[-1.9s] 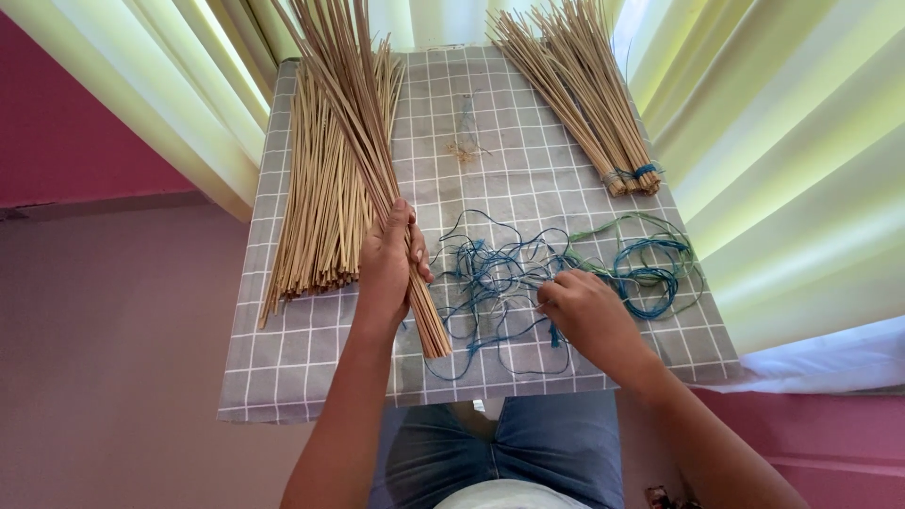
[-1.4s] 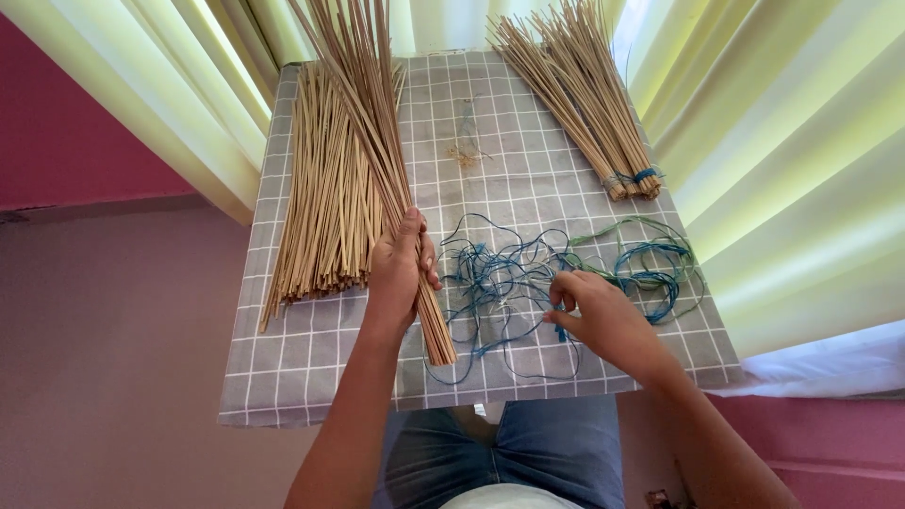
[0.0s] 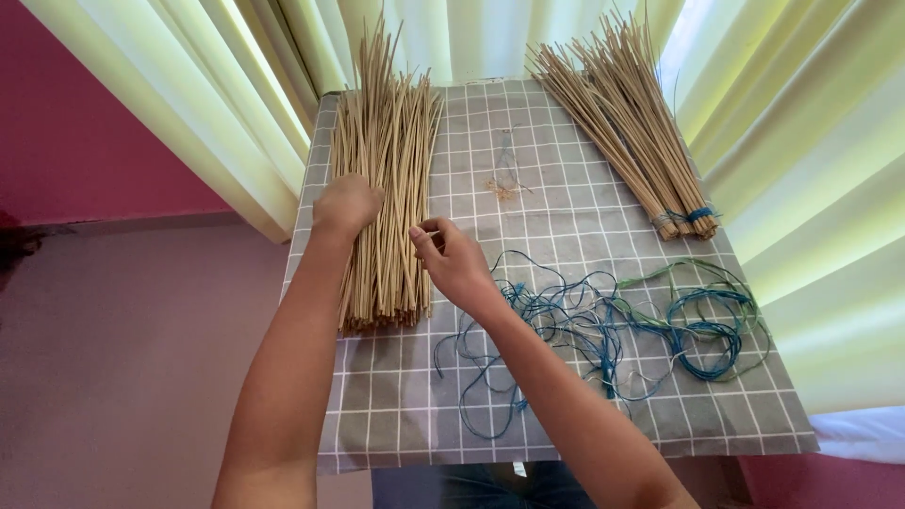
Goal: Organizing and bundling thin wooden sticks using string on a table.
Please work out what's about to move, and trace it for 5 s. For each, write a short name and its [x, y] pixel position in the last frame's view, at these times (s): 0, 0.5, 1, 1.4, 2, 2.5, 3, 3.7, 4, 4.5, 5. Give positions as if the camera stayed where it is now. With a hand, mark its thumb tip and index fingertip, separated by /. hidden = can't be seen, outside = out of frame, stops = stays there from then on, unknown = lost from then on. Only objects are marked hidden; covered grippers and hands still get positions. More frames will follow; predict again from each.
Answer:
untied bundle of thin wooden sticks: [368, 177] [376, 191] [377, 195] hidden hidden hidden hidden hidden hidden hidden hidden
left hand: [377, 191]/[360, 206] [392, 198]/[352, 175] [393, 199]/[355, 181] [393, 173]/[355, 178] [394, 185]/[378, 168] [386, 188]/[380, 166] [382, 194]/[379, 185] [351, 183]/[330, 186] [396, 183]/[351, 173] [401, 191]/[360, 171] [383, 179]/[353, 173]
right hand: [412, 231]/[417, 235] [411, 219]/[411, 216] [412, 236]/[411, 226] [409, 234]/[412, 223] [380, 241]/[394, 215] [385, 242]/[400, 218] [386, 240]/[401, 215] [388, 237]/[406, 211] [384, 239]/[402, 213] [394, 235]/[413, 213] [426, 228]/[421, 208]

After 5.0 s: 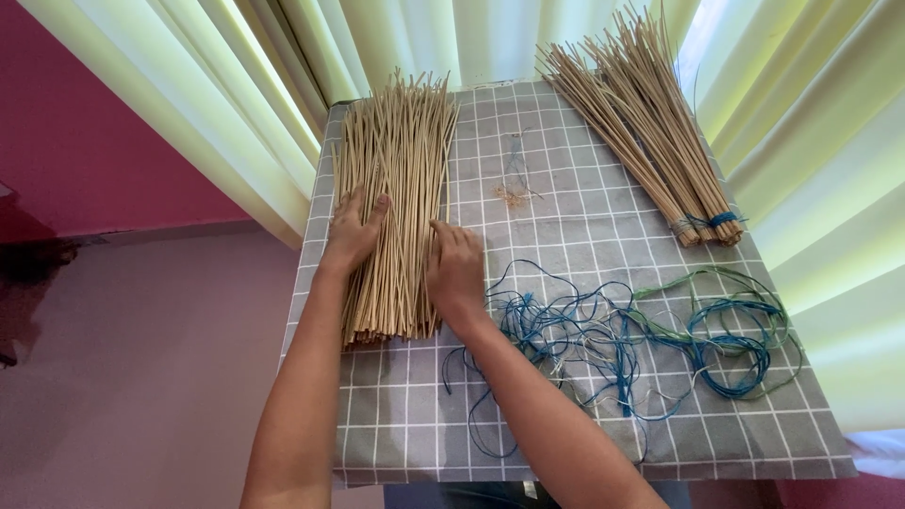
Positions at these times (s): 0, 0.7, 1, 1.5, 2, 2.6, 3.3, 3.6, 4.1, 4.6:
stick bundle with white tie: [625, 150] [625, 150] [625, 150] [625, 150] [625, 150] [629, 139] [572, 181] [504, 223] [514, 224] [529, 227]
white binding string: [682, 228] [682, 228] [682, 228] [682, 228] [682, 228] [665, 288] [639, 386] [566, 422] [533, 427] [529, 429]
left hand: [390, 191]/[361, 185] [402, 216]/[392, 191] [403, 208]/[387, 189] [339, 209]/[335, 208] [344, 212]/[341, 212] [385, 285]/[391, 262] [561, 320]/[585, 278] [553, 286]/[558, 313] [550, 290]/[545, 307] [542, 289]/[550, 308]
right hand: [436, 240]/[430, 219] [443, 257]/[437, 232] [440, 253]/[431, 227] [450, 257]/[436, 235] [708, 162]/[704, 163] [657, 192]/[684, 187] [638, 308]/[609, 320] [598, 369]/[570, 359] [563, 429]/[546, 415] [547, 432]/[526, 416]

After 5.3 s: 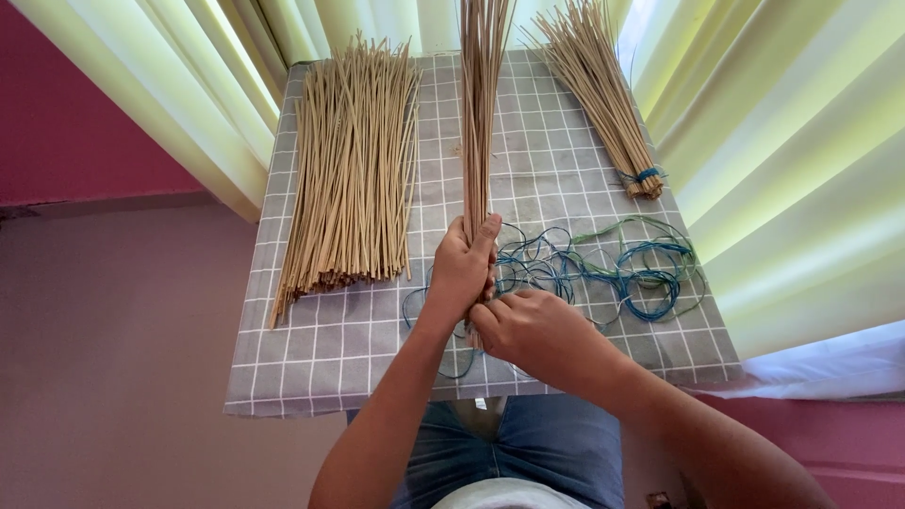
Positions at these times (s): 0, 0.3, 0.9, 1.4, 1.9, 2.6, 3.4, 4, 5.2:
stick bundle with white tie: [477, 163] [462, 162] [454, 159] [459, 159] [434, 158] [260, 160] [253, 152] [246, 190] [254, 217]
white binding string: [472, 329] [467, 322] [463, 319] [462, 317] [455, 308] [478, 256] [470, 266] [469, 263] [468, 294]
left hand: [493, 215]/[489, 236] [479, 204]/[485, 223] [463, 201]/[478, 219] [463, 200]/[480, 217] [439, 186]/[462, 203] [384, 197]/[384, 193] [400, 203]/[385, 197] [381, 211]/[369, 213] [392, 246]/[386, 242]
right hand: [486, 322]/[480, 315] [479, 325]/[481, 315] [480, 316]/[466, 303] [478, 318]/[476, 320] [487, 301]/[479, 287] [476, 304]/[455, 296] [514, 270]/[511, 265] [480, 284]/[485, 276] [454, 302]/[450, 266]

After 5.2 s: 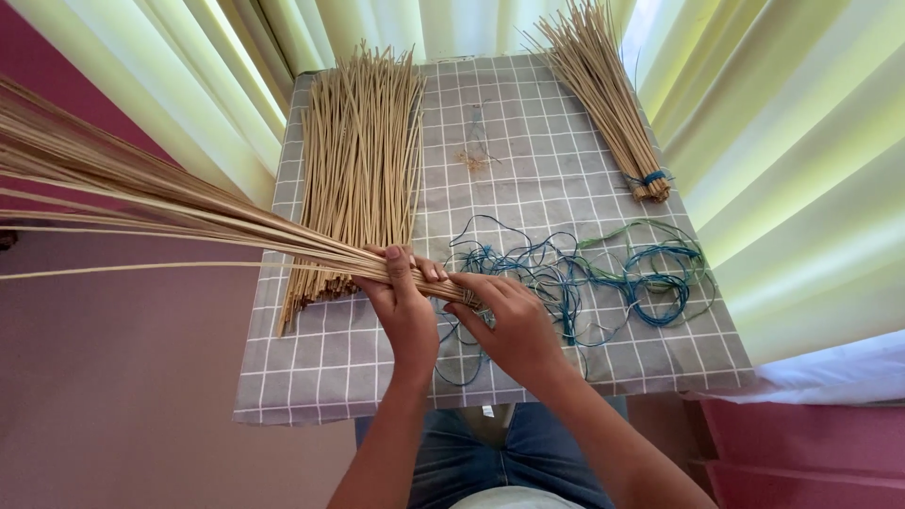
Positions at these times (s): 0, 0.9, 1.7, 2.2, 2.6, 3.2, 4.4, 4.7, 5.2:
stick bundle with white tie: [254, 226] [258, 225] [414, 170] [310, 112] [316, 125] [342, 154] hidden hidden hidden
white binding string: [471, 297] [493, 302] [498, 300] stops
left hand: [392, 252]/[386, 248] [378, 248]/[369, 247] [468, 243]/[472, 242] [357, 136]/[348, 160] [333, 140]/[318, 147] [358, 154]/[326, 138] [354, 144]/[331, 136] [347, 141]/[330, 137] [307, 134]/[301, 147]
right hand: [456, 306]/[451, 271] [501, 317]/[503, 288] [466, 297]/[457, 319] [371, 258]/[393, 254] [369, 163]/[385, 172] [369, 195]/[369, 174] [347, 193]/[356, 169] stops

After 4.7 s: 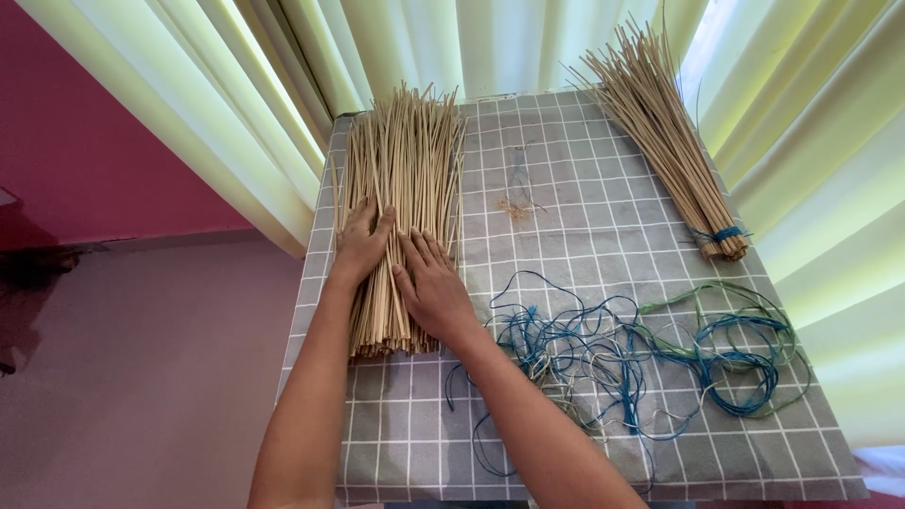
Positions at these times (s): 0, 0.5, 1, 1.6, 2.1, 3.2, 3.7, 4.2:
left hand: [393, 203]/[375, 195] [353, 199]/[345, 205] [382, 209]/[372, 192] [371, 205]/[366, 193] [379, 204]/[373, 193] [396, 212]/[387, 192] [414, 200]/[422, 175] [384, 133]/[470, 128]
right hand: [395, 266]/[400, 235] [388, 268]/[397, 234] [388, 269]/[393, 240] [397, 260]/[397, 232] [453, 254]/[456, 230] [444, 264]/[436, 242] [447, 211]/[425, 215] [468, 178]/[465, 137]

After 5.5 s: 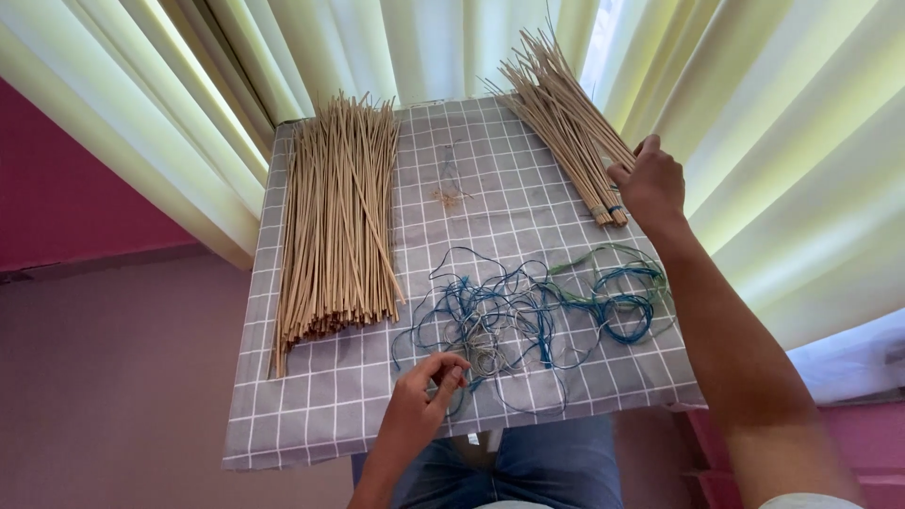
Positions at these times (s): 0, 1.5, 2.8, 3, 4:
stick bundle with blue tie: [594, 122] [442, 203] [454, 201] [460, 199] [453, 218]
left hand: [462, 376]/[468, 370] [453, 198]/[460, 213] [469, 208]/[470, 228] [473, 211]/[475, 230] [463, 215]/[466, 235]
right hand: [615, 169]/[642, 158] [486, 301]/[475, 284] [475, 342]/[473, 330] [474, 343]/[474, 335] [473, 355]/[472, 342]

